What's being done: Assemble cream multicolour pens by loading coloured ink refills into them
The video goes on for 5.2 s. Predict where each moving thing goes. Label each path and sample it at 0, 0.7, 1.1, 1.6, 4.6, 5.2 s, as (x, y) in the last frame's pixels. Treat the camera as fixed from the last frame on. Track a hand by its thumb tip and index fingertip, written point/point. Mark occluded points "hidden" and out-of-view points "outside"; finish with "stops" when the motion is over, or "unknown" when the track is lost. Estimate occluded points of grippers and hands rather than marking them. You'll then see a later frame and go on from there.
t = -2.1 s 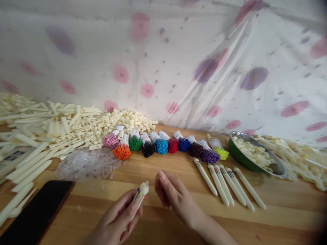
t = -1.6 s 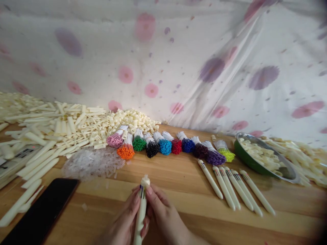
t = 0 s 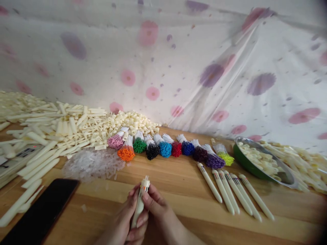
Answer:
assembled cream multicolour pen: (140, 203) (141, 205) (138, 201) (139, 206) (162, 202) (160, 200)
left hand: (140, 191)/(143, 219) (145, 197)/(145, 213) (140, 197)/(138, 214) (141, 202)/(139, 223) unknown
right hand: (145, 191)/(137, 188) (159, 179)/(138, 187) (147, 191)/(137, 190) (158, 181)/(140, 185) (179, 164)/(156, 171) (175, 168)/(157, 171)

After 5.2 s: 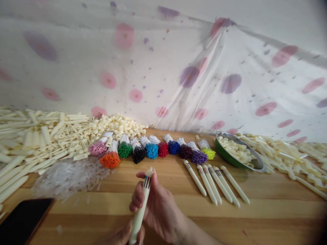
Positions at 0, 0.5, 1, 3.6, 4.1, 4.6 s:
assembled cream multicolour pen: (142, 206) (142, 205) (145, 210) (130, 208) (124, 200) (123, 201)
right hand: (156, 171)/(140, 176) (154, 172)/(137, 171) (158, 169)/(144, 182) (147, 184)/(149, 192) (148, 180)/(150, 192) (146, 179)/(153, 194)

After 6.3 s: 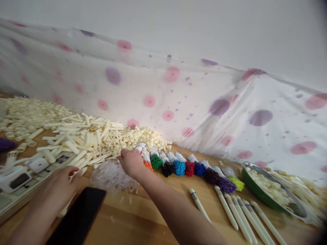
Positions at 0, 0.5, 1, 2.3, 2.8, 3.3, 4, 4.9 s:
cream pen barrel: hidden hidden (107, 168) (142, 199) (140, 189) (142, 192) (148, 197) (152, 229)
cream slotted pen top section: hidden hidden hidden hidden (164, 194) (169, 197) (168, 200) (167, 206)
right hand: (119, 157)/(124, 156) (123, 163)/(125, 158) (131, 164)/(129, 160) (253, 156)/(243, 156) (168, 190)/(162, 187) (168, 199)/(165, 194) (164, 202)/(166, 201) (166, 201)/(165, 202)

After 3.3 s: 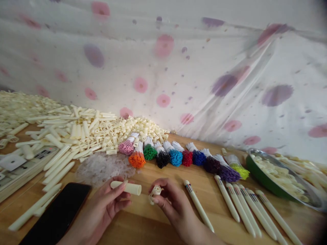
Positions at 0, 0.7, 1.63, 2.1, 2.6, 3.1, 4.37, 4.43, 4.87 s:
cream pen barrel: (126, 188) (131, 194) (134, 231) (137, 224) (139, 229) (138, 226) (139, 232) stops
cream slotted pen top section: (155, 194) (155, 197) (154, 204) (155, 201) (156, 206) (156, 205) (157, 213) (158, 213) (159, 211)
left hand: (128, 187)/(124, 180) (138, 191)/(132, 190) (149, 214)/(151, 227) (144, 207)/(146, 228) (150, 209)/(151, 234) (147, 210)/(149, 231) (151, 213)/(150, 240) (152, 212)/(151, 239) (152, 210)/(152, 236)
right hand: (153, 196)/(151, 191) (150, 198)/(152, 199) (151, 199)/(152, 199) (153, 206)/(151, 200) (157, 193)/(163, 215) (162, 202)/(151, 202) (153, 196)/(167, 221) (154, 192)/(168, 222) (158, 196)/(165, 213)

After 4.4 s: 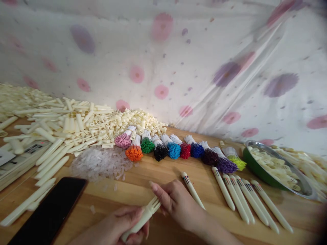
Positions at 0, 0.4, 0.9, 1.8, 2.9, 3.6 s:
cream pen barrel: (135, 226) (136, 223) (138, 217) (145, 207) hidden (140, 216)
cream slotted pen top section: (154, 206) (155, 203) (153, 194) (152, 201) (155, 209) (148, 204)
left hand: (147, 205)/(147, 231) (148, 203)/(148, 227) (148, 202)/(146, 223) (156, 210)/(150, 217) unknown
right hand: (150, 185)/(164, 213) (154, 189)/(162, 205) (148, 196)/(150, 199) (149, 185)/(161, 203) (152, 189)/(162, 204) (146, 182)/(155, 199)

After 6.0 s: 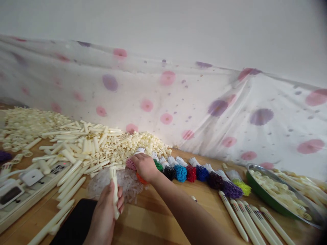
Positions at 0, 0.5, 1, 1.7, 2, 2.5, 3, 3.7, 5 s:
cream pen barrel: (115, 199) (117, 200) (126, 174) (140, 207) (139, 206) (142, 208) (141, 208) (140, 207) (143, 213)
cream slotted pen top section: (113, 174) (117, 174) (123, 161) (150, 194) (150, 207) (151, 209) (153, 208) (152, 200) (156, 206)
pink-tipped ink refill: hidden hidden hidden (176, 181) (177, 189) (171, 200) (165, 200) (159, 197) hidden
left hand: (121, 180)/(119, 190) (122, 179)/(120, 190) (128, 158)/(128, 157) (146, 206)/(144, 195) (146, 209)/(145, 201) (147, 210)/(147, 201) (145, 211)/(146, 202) (143, 207)/(146, 201) (144, 212)/(150, 205)
right hand: (132, 166)/(133, 163) (135, 165)/(134, 164) (131, 172)/(129, 173) (190, 174)/(193, 176) (191, 184)/(195, 186) (184, 204)/(186, 206) (176, 202)/(177, 207) (163, 199)/(159, 200) (162, 198)/(164, 212)

